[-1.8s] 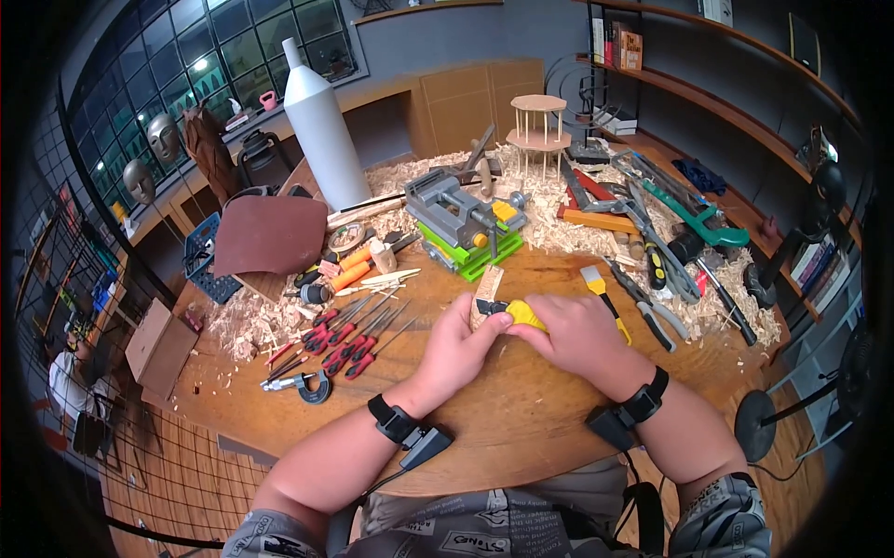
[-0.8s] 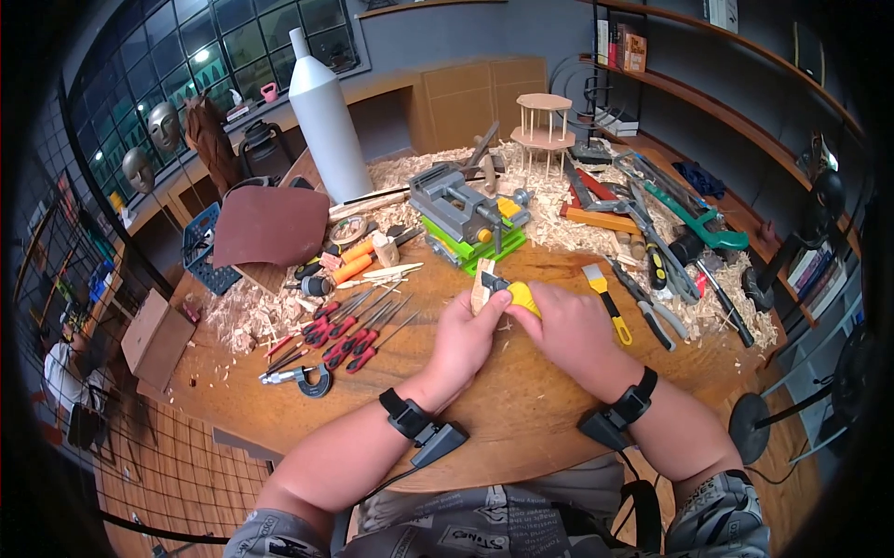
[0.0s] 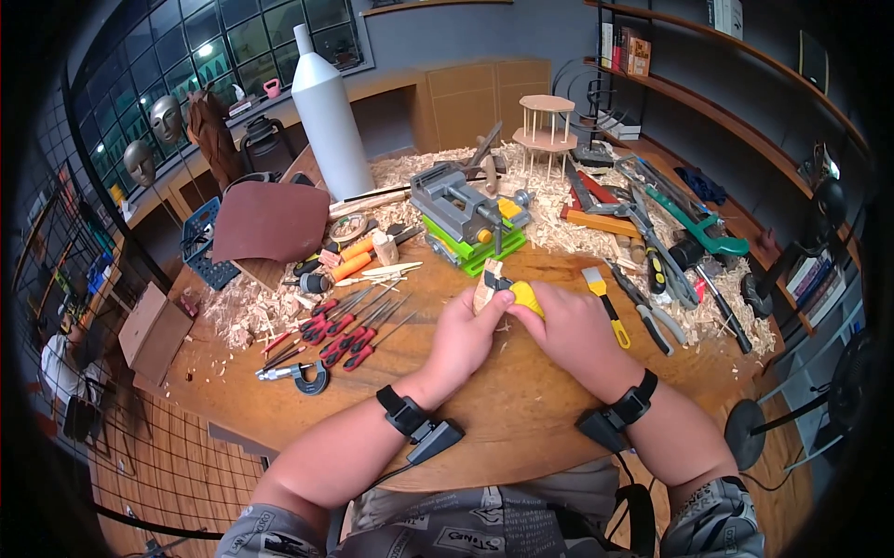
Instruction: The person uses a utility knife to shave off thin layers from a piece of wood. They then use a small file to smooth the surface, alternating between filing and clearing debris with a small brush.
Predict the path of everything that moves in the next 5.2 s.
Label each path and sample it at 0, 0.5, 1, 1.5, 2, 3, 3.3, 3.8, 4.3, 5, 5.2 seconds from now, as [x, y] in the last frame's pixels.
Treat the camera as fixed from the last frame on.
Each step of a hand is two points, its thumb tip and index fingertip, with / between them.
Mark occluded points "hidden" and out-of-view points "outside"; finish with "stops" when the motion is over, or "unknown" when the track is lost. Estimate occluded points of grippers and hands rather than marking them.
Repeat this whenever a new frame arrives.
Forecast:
small light wooden block: [486, 289] [481, 288] [482, 292] [484, 296] [488, 307] [494, 295] [496, 296] [494, 293] [498, 297] [480, 296] [483, 302]
yellow utility knife: [527, 296] [553, 285] [549, 290] [551, 289] [548, 300] [530, 320] [528, 319] [525, 315] [547, 290] [557, 311] [537, 309]
left hand: [506, 295]/[508, 299] [494, 302]/[495, 296] [483, 293]/[494, 287] [484, 295]/[499, 290] [492, 309]/[485, 293] [506, 334]/[517, 294] [512, 324]/[519, 298] [508, 313]/[513, 301] [506, 307]/[520, 312] [483, 306]/[498, 289] [490, 321]/[499, 289]
right hand: [514, 314]/[538, 303] [540, 296]/[560, 285] [535, 303]/[554, 291] [536, 303]/[552, 284] [528, 319]/[542, 293] [523, 336]/[532, 317] [519, 337]/[530, 317] [516, 333]/[532, 311] [532, 305]/[550, 290] [548, 287]/[531, 308] [531, 318]/[534, 305]

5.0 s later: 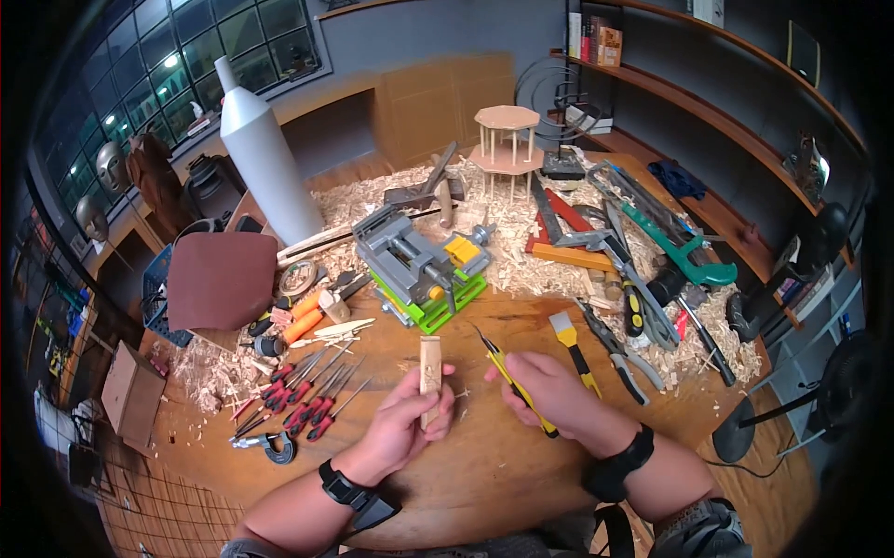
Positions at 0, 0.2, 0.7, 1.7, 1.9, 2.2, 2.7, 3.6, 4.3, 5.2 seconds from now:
small light wooden block: [430, 379] [435, 381] [448, 384] [445, 382] [442, 387] [436, 390] [438, 387] [443, 394] [436, 395] [434, 401]
yellow utility knife: [517, 386] [494, 387] [481, 401] [476, 401] [476, 402] [479, 389] [486, 395] [487, 402] [478, 403] [504, 371]
left hand: [433, 392]/[450, 367] [442, 404]/[452, 362] [461, 412]/[467, 377] [458, 405]/[462, 378] [455, 406]/[458, 387] [449, 397]/[455, 401] [444, 398]/[459, 373] [466, 417]/[458, 386] [463, 410]/[452, 399] [426, 382]/[457, 393]
right hand: [506, 362]/[488, 383] [486, 400]/[491, 380] [481, 418]/[491, 394] [481, 419]/[496, 402] [480, 419]/[492, 397] [481, 405]/[494, 380] [486, 410]/[489, 380] [483, 417]/[486, 389] [473, 420]/[482, 392] [499, 383]/[507, 355]

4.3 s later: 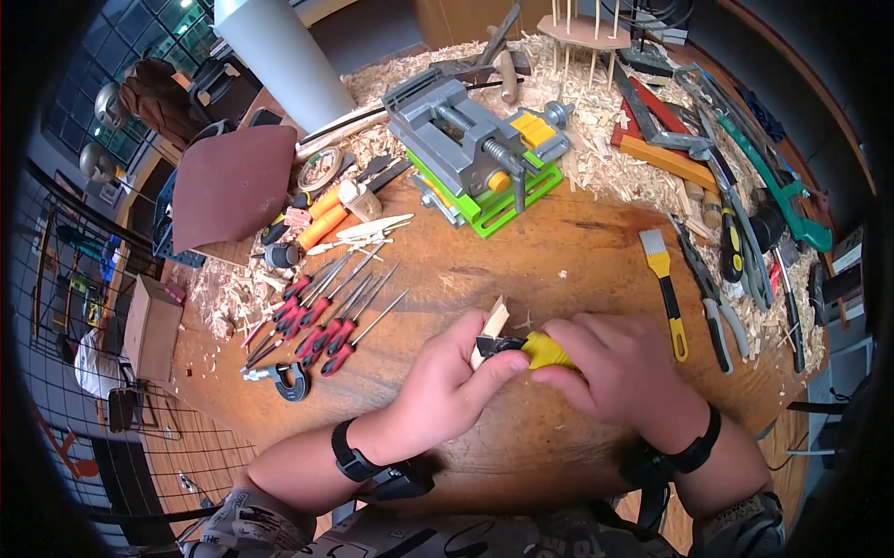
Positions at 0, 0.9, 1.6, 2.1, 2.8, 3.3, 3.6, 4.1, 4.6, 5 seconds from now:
yellow utility knife: [548, 352] [591, 309] [548, 350] [548, 341] [560, 344] [553, 356] [550, 349] [597, 294] [554, 354] [548, 351]
left hand: [525, 359]/[510, 339] [478, 318]/[521, 335] [520, 361]/[524, 329] [517, 340]/[522, 349] [494, 332]/[515, 312] [524, 369]/[526, 333] [524, 359]/[524, 346] [521, 357]/[522, 363] [506, 382]/[535, 322] [527, 363]/[525, 330]
right hand: [538, 376]/[555, 335] [581, 327]/[598, 286] [541, 375]/[560, 335] [540, 366]/[562, 326] [555, 361]/[569, 320] [542, 380]/[555, 340] [540, 374]/[556, 330] [570, 325]/[593, 285] [547, 377]/[559, 334] [540, 377]/[559, 335]

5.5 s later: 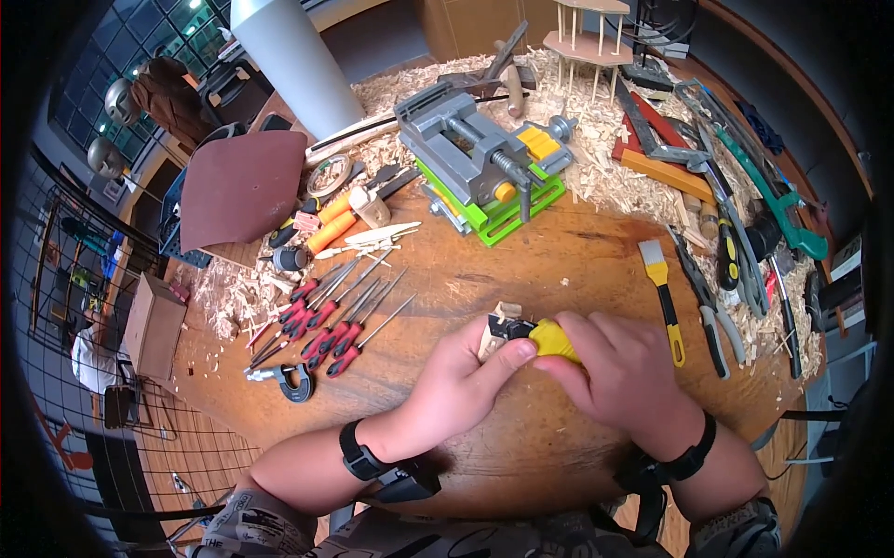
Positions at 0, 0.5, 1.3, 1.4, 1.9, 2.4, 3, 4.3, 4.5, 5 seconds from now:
small light wooden block: [490, 339] [485, 332] [513, 337] [512, 335] [502, 328] [488, 340] [507, 338] [497, 341] [497, 340] [506, 333]
yellow utility knife: [553, 340] [609, 287] [564, 356] [563, 356] [551, 350] [553, 342] [559, 357] [629, 266] [590, 320] [564, 350]
left hand: [530, 345]/[530, 341] [505, 336]/[514, 346] [524, 369]/[540, 333] [526, 367]/[537, 332] [520, 351]/[527, 331] [521, 336]/[521, 354] [530, 374]/[535, 330] [518, 344]/[529, 349] [506, 341]/[523, 331] [535, 369]/[530, 323]
right hand: [542, 366]/[566, 325] [585, 312]/[611, 278] [552, 384]/[562, 344] [550, 382]/[561, 345] [542, 374]/[560, 330] [547, 361]/[571, 317] [547, 380]/[561, 340] [603, 293]/[628, 265] [573, 342]/[596, 296] [553, 374]/[568, 333]

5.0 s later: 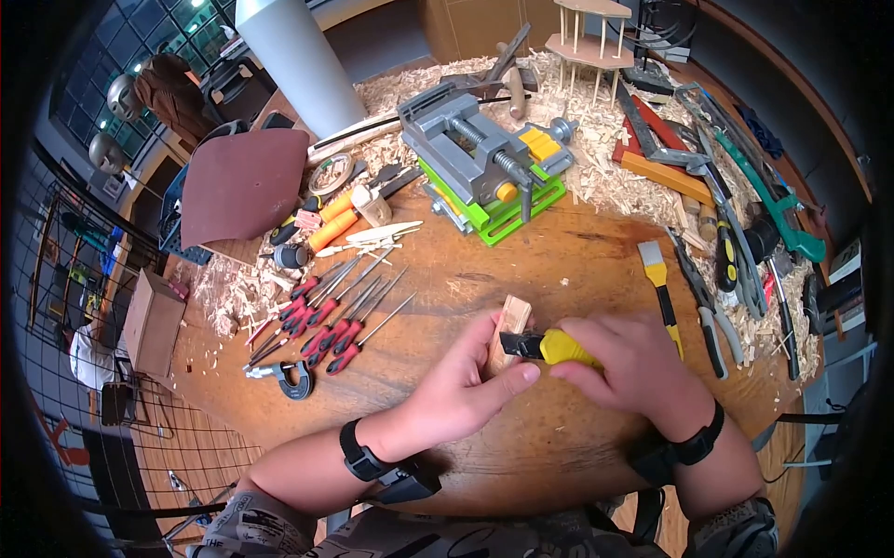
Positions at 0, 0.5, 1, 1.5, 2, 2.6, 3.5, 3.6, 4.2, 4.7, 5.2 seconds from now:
yellow utility knife: [564, 349] [558, 349] [559, 340] [556, 346] [557, 341] [556, 344] [588, 316] [587, 317] [562, 344] [557, 346] [557, 336]
left hand: [535, 367]/[530, 321] [533, 361]/[513, 325] [531, 349]/[515, 326] [530, 355]/[517, 332] [531, 347]/[514, 339] [531, 351]/[513, 305] [480, 317]/[523, 294] [480, 318]/[525, 299] [524, 359]/[531, 318] [532, 355]/[511, 320] [526, 343]/[502, 330]
right hand: [553, 372]/[568, 331] [547, 374]/[564, 330] [547, 365]/[566, 321] [547, 371]/[564, 326] [544, 368]/[566, 324] [548, 368]/[564, 324] [569, 337]/[589, 299] [569, 338]/[589, 300] [549, 369]/[563, 323] [545, 370]/[560, 326] [543, 362]/[565, 316]

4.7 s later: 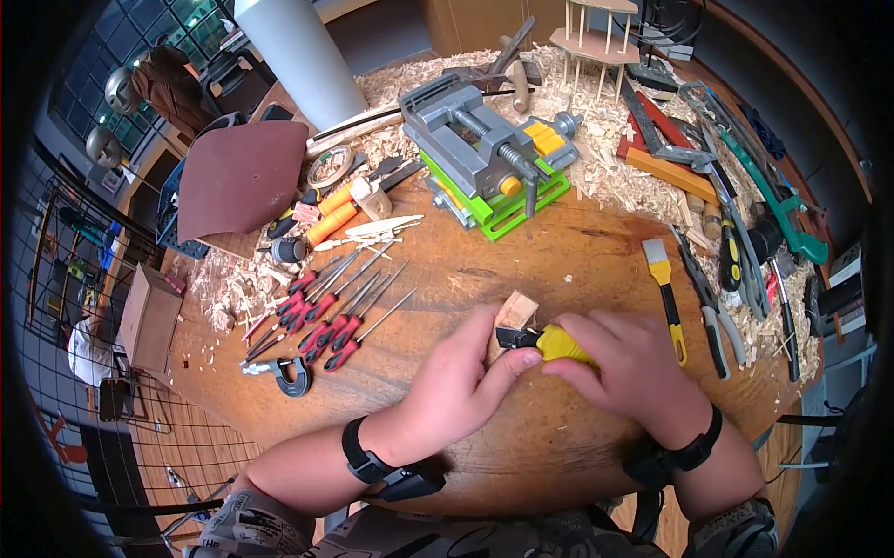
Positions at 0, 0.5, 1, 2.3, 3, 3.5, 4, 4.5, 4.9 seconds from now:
small light wooden block: [508, 325] [497, 323] [511, 321] [491, 318] [509, 328] [495, 329] [505, 325] [498, 328] [491, 330]
left hand: [536, 354]/[515, 318] [530, 341]/[505, 327] [534, 355]/[523, 318] [532, 327]/[525, 322] [534, 356]/[530, 323] [534, 346]/[522, 326] [538, 354]/[536, 328] [537, 354]/[532, 326] [535, 346]/[529, 329]
right hand: [549, 369]/[565, 324] [547, 361]/[570, 314] [546, 372]/[563, 326] [549, 352]/[575, 308] [553, 370]/[569, 321] stops

